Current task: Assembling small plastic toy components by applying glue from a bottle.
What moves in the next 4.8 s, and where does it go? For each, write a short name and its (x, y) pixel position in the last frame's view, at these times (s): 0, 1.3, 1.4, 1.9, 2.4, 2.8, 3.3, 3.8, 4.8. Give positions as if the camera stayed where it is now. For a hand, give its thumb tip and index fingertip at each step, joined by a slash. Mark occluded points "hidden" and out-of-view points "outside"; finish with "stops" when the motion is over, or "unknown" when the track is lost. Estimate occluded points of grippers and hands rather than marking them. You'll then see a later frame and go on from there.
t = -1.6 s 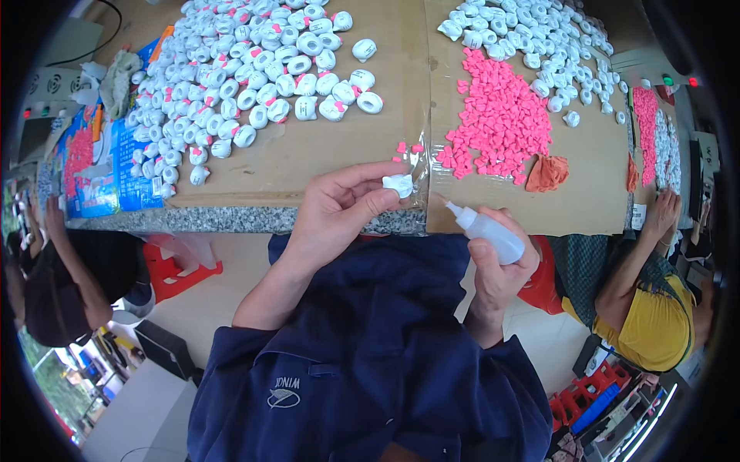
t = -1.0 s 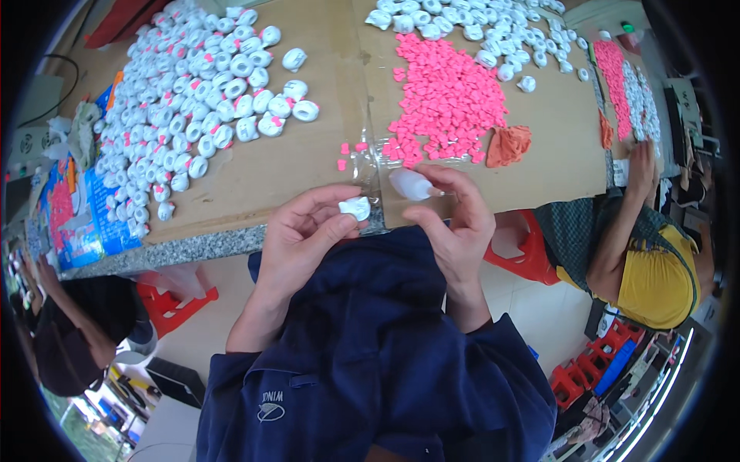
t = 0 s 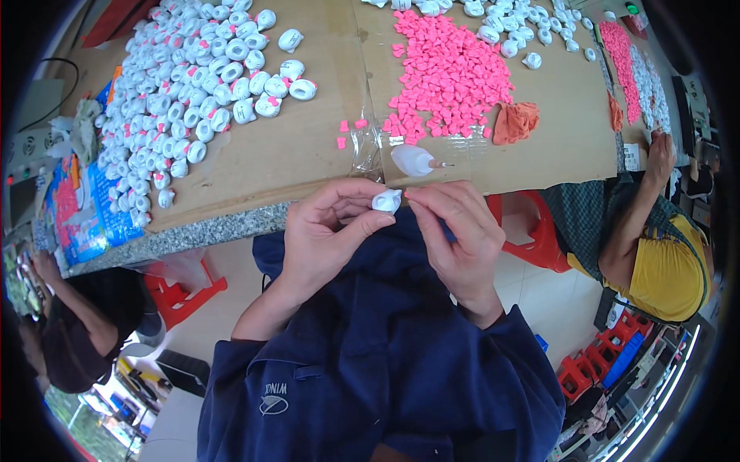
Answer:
translucent glue bottle: (414, 161) (414, 161) (414, 161) (453, 175) (451, 208) (443, 205) (445, 207) (464, 181) (420, 157)
white plastic toy shell: (387, 201) (252, 87) (249, 98) stops
white plastic toy shell: hidden outside outside (378, 10) (335, 159) (344, 164) (338, 159) (346, 173) (389, 197)
small pink plastic bow: (405, 195) hidden hidden hidden (251, 99) stops
left hand: (385, 217)/(382, 185) (283, 96)/(276, 73) (279, 77)/(272, 55) (379, 23)/(379, 4) (330, 169)/(340, 137) (340, 173)/(345, 143) (336, 172)/(341, 139) (342, 190)/(346, 155) (381, 210)/(382, 179)
right hand: (419, 204)/(418, 191) (422, 199)/(439, 177) (421, 193)/(439, 170) (429, 184)/(447, 155) (423, 223)/(439, 181) (418, 218)/(432, 179) (424, 218)/(433, 180) (439, 191)/(461, 152) (454, 194)/(456, 180)

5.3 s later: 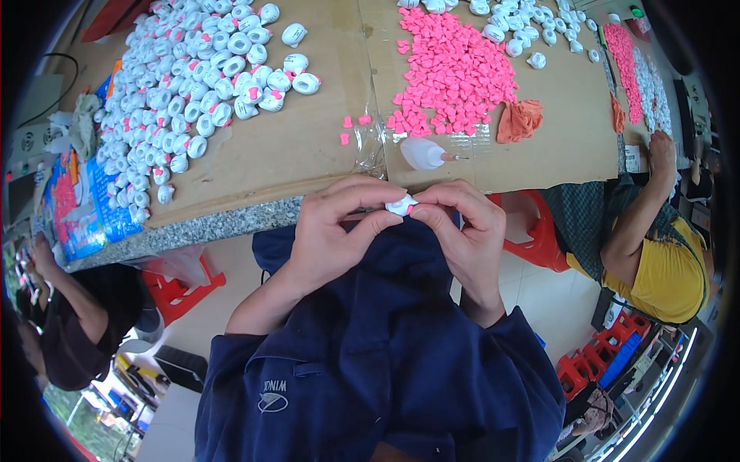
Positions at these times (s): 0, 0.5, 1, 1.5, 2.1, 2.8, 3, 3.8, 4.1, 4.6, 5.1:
translucent glue bottle: (424, 154) (424, 154) (424, 154) (424, 155) (465, 194) (449, 198) (452, 195) (429, 161) stops
white plastic toy shell: (401, 206) (403, 206) (384, 192) (335, 120) (280, 46) stops
white plastic toy shell: hidden hidden outside outside (348, 137) (353, 153) (351, 152) (357, 181) (366, 184) (385, 192) (394, 200)
small pink plastic bow: (410, 209) (411, 211) (394, 196) hidden hidden hidden hidden hidden hidden hidden hidden
left hand: (392, 216)/(400, 193) (396, 218)/(401, 199) (371, 194)/(378, 173) (384, 8)/outside (344, 152)/(337, 108) (351, 168)/(341, 116) (349, 168)/(340, 117) (354, 198)/(357, 161) (359, 203)/(362, 167) (376, 207)/(379, 173) (387, 214)/(392, 183)
right hand: (418, 209)/(424, 200) (416, 207)/(424, 199) (406, 198)/(412, 191) (411, 171)/(435, 142) (434, 206)/(458, 167) (433, 204)/(440, 172) (432, 204)/(441, 173) (423, 178)/(441, 145) (466, 157)/(484, 140) (475, 159)/(474, 151) (466, 166)/(468, 156)

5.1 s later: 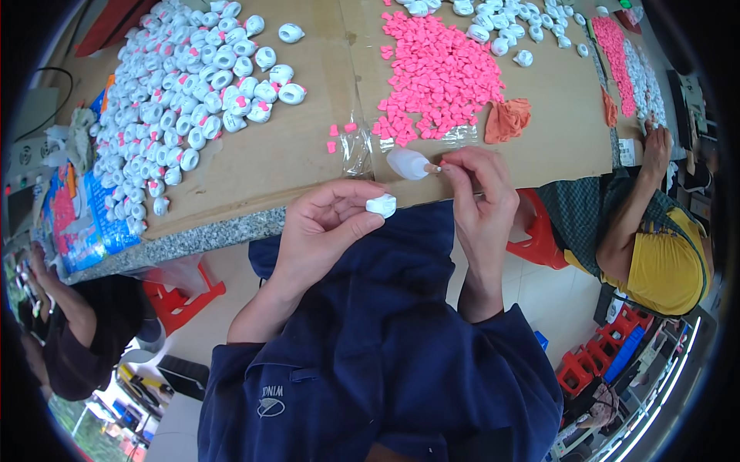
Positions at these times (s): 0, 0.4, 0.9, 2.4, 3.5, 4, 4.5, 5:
translucent glue bottle: (409, 164) (409, 164) (409, 164) (425, 160) (418, 210) (425, 205) (442, 175) (409, 160)
white plastic toy shell: (380, 206) (394, 212) (389, 217) hidden (252, 13) stops
white plastic toy shell: hidden hidden outside outside (346, 175) (344, 173) (342, 191) (351, 200)
small pink plastic bow: (443, 165) (402, 214) hidden hidden hidden hidden hidden (255, 19)
left hand: (376, 220)/(379, 188) (384, 221)/(395, 199) (390, 223)/(399, 205) (255, 36)/(255, 25) (344, 194)/(339, 161) (341, 191)/(335, 157) (344, 207)/(337, 171) (350, 215)/(349, 180)
right hand: (454, 168)/(456, 158) (407, 214)/(415, 199) (409, 210)/(413, 206) (405, 176)/(424, 149) (403, 226)/(418, 182) (407, 219)/(422, 181) (429, 188)/(448, 152) (457, 156)/(462, 146)

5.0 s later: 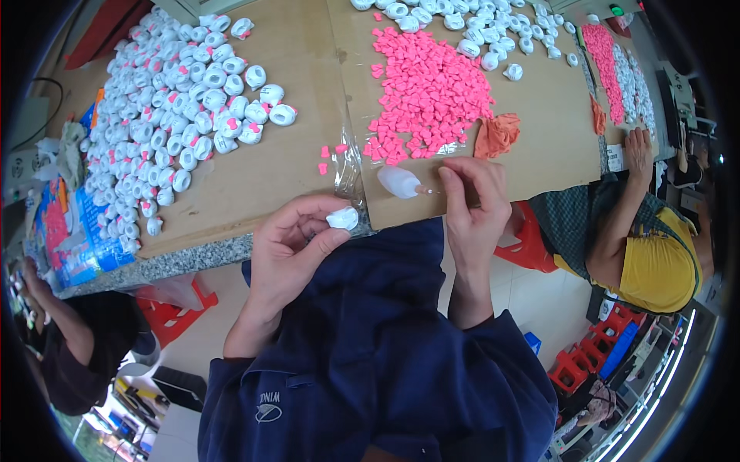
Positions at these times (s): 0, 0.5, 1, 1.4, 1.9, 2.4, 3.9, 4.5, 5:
white plastic toy shell: (342, 218) (350, 218) (370, 217) (389, 224) (388, 232) (386, 237) (373, 233) (268, 137) (268, 137)
small pink plastic bow: hidden (418, 155) (402, 218) (403, 224) (398, 230) (398, 237) hidden hidden hidden
left hand: (342, 234)/(340, 201) (349, 236)/(348, 203) (372, 234)/(366, 203) (390, 244)/(382, 215) (385, 248)/(384, 219) (386, 248)/(387, 222) (366, 238)/(372, 224) (251, 160)/(248, 136) outside
right hand: (446, 172)/(451, 163) (435, 162)/(436, 152) (409, 221)/(410, 205) (407, 228)/(408, 214) (393, 258)/(405, 227) (398, 244)/(404, 226) (380, 233)/(389, 227) (407, 203)/(437, 174) (385, 184)/(401, 163)

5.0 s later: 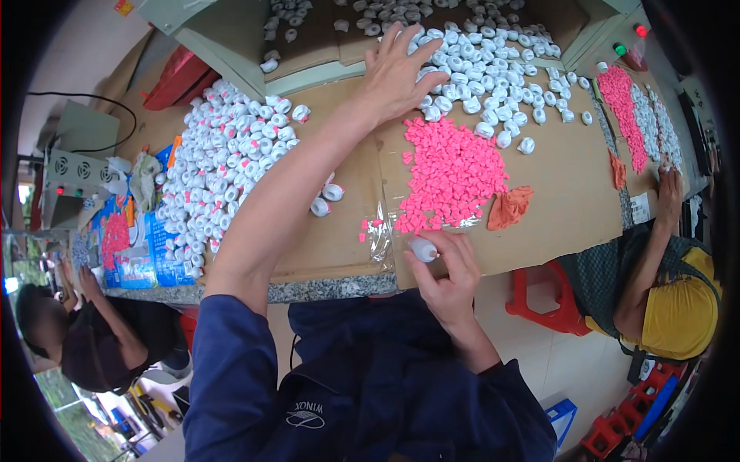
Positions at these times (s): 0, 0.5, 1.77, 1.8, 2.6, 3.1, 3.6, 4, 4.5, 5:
translucent glue bottle: (423, 248) (425, 249) (430, 251) (430, 251) (420, 292) (409, 288) (411, 287) (440, 264) (422, 253) (422, 253)
white plastic toy shell: hidden hidden (361, 224) (357, 221) (352, 256) (352, 259) (353, 262) (353, 264) (376, 279) (393, 286)
left hand: (438, 71)/(433, 44) (414, 112)/(407, 104) (343, 209)/(342, 188) (351, 220)/(347, 198) (345, 262)/(348, 243) unknown
right hand: (414, 252)/(427, 235) (416, 251)/(427, 234) (423, 254)/(434, 237) (424, 254)/(434, 237) (414, 299)/(430, 267) (406, 296)/(420, 265) (408, 296)/(420, 267) (437, 270)/(452, 238) (464, 245)/(471, 233) (457, 273)/(459, 261)

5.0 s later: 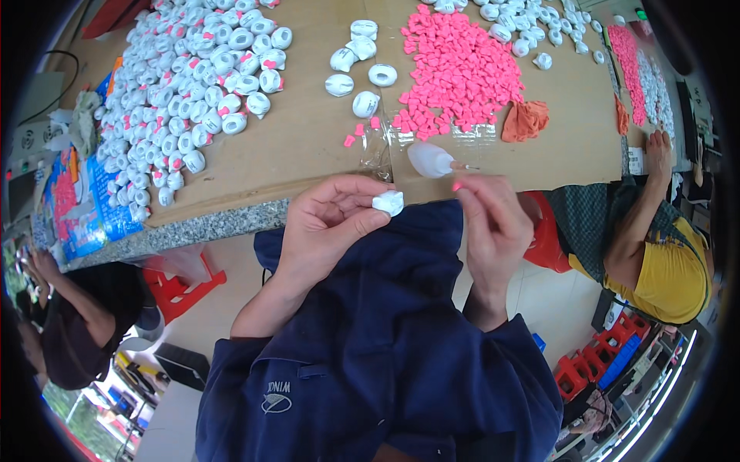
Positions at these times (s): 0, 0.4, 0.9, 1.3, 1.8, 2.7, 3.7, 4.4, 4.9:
translucent glue bottle: (431, 159) (431, 159) (431, 159) (431, 159) (431, 159) (461, 208) (476, 196) (431, 163) (431, 163)
white plastic toy shell: (388, 203) (400, 212) (402, 218) (397, 223) (306, 95) (286, 93) stops
white plastic toy shell: (365, 104) (365, 104) (365, 104) (365, 104) (365, 104) (359, 169) (360, 167) (368, 182) (388, 194)
small pink plastic bow: (457, 186) (408, 203) (410, 222) hidden hidden (290, 86) stops
left hand: (378, 214)/(378, 182) (397, 227)/(399, 194) (396, 231)/(405, 210) (390, 230)/(397, 212) (321, 121)/(319, 97) (353, 178)/(358, 148) (355, 180)/(360, 147) (362, 195)/(368, 160) (379, 204)/(384, 173)
right hand: (465, 189)/(469, 174) (421, 218)/(420, 199) (415, 220)/(420, 209) (408, 220)/(414, 213) (429, 201)/(447, 184) (432, 225)/(449, 183) (449, 215)/(466, 170) (469, 148)/(472, 136) (465, 143)/(468, 133)

